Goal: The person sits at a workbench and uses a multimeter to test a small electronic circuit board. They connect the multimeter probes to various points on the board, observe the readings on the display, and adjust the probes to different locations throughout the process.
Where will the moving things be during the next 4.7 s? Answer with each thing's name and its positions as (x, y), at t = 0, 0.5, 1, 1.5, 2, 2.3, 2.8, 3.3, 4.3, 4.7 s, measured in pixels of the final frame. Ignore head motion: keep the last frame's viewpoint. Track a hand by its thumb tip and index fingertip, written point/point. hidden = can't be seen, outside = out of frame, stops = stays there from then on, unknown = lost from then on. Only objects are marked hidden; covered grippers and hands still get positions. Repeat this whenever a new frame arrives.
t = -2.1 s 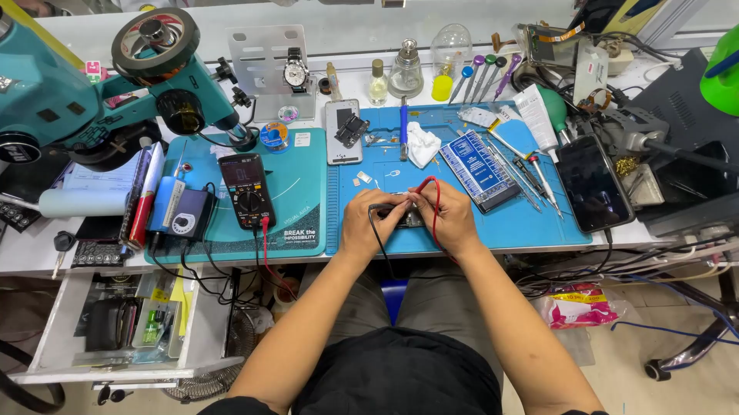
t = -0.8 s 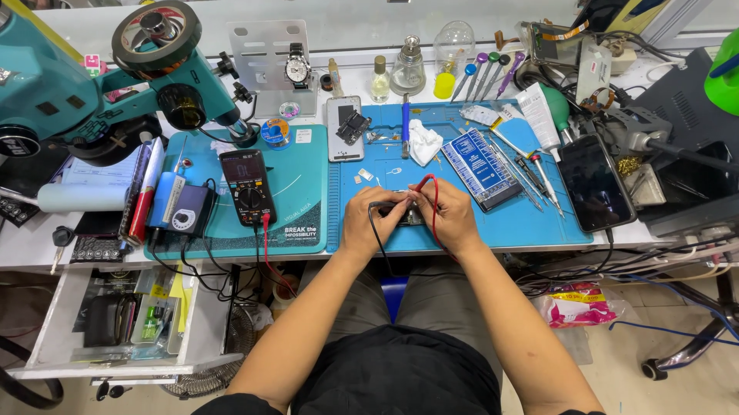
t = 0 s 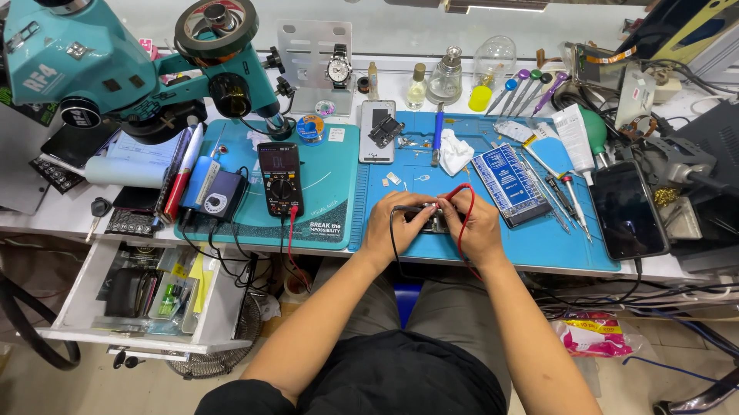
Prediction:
right hand: (440, 201)/(437, 201) (441, 201)/(437, 200) (439, 200)/(435, 200) (439, 200)/(435, 197) (518, 228)/(519, 217) outside outside outside (733, 294)/outside (671, 264)/(678, 242)

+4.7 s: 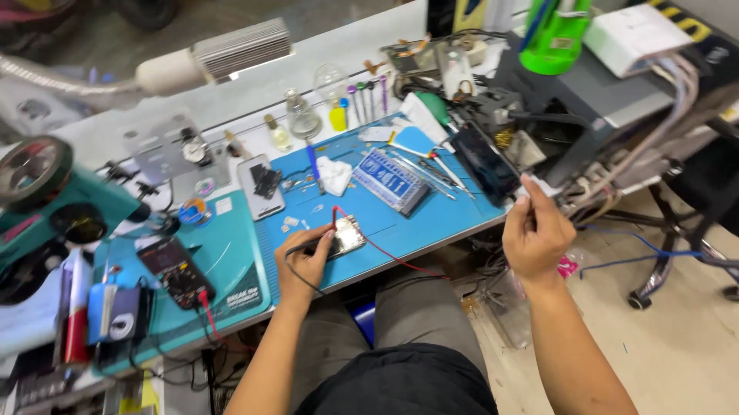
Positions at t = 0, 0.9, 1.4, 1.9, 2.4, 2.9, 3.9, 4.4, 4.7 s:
red multimeter probe: (335, 218) (341, 212) (343, 210) (343, 209) (340, 211) (350, 204) stops
opened phone with exposed circuit board: (337, 239) (337, 239) (335, 237) (325, 239) (312, 235) stops
right hand: (528, 199)/(524, 180) (342, 219)/(336, 200) (338, 224)/(334, 216) (337, 223)/(334, 215) (375, 199)/(370, 189) (335, 215)/(337, 210) (343, 213)/(346, 214) stops

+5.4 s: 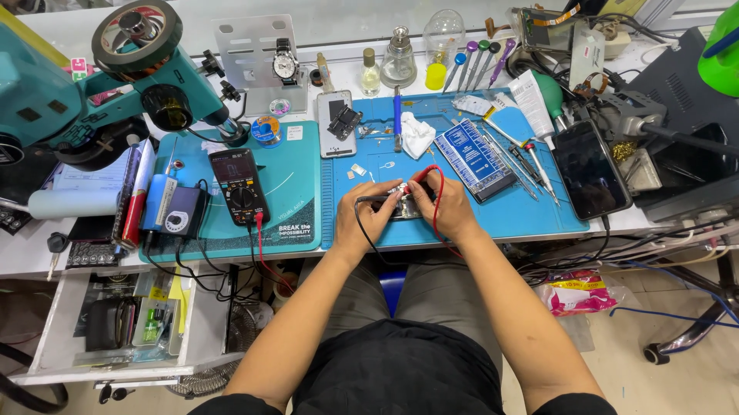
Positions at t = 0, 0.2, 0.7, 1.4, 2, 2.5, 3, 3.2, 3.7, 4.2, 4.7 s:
red multimeter probe: (420, 176) (436, 171) (446, 167) (451, 168) (435, 182) (432, 187) (433, 188) (431, 189) (427, 191) stops
black multimeter probe: (372, 198) (363, 200) (396, 228) (394, 229) (362, 194) (360, 191) (364, 192) stops
left hand: (399, 193)/(401, 181) (394, 191)/(396, 171) (413, 212)/(418, 185) (411, 211)/(415, 184) (371, 185)/(376, 176) (379, 188)/(389, 186) (386, 191)/(381, 195) stops
right hand: (409, 183)/(409, 184) (423, 170)/(419, 174) (439, 163)/(433, 165) (443, 164)/(437, 165) (425, 178)/(421, 176) (421, 183)/(417, 191) (421, 184)/(418, 194) (420, 186)/(418, 194) (414, 191)/(413, 197) stops

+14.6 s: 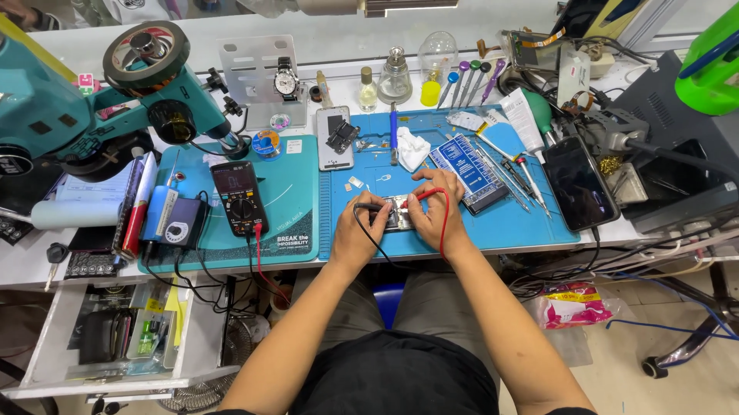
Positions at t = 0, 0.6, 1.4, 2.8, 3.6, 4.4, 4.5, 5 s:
red multimeter probe: (424, 196) (423, 197) (424, 197) (425, 196) (424, 196) (371, 242) (341, 264) hidden
black multimeter probe: (368, 206) (368, 206) (369, 206) (371, 206) (370, 206) (353, 269) (327, 284) hidden
left hand: (389, 205)/(381, 209) (390, 205)/(384, 205) (389, 203)/(387, 196) (390, 205)/(389, 197) (389, 204)/(389, 197) (371, 248)/(371, 217) (347, 267)/(344, 244) outside/(243, 379)
right hand: (410, 196)/(414, 203) (410, 196)/(415, 203) (409, 196)/(415, 201) (411, 196)/(416, 202) (411, 195)/(416, 203) (356, 253)/(357, 234) (342, 284)/(331, 261) (320, 306)/(303, 287)

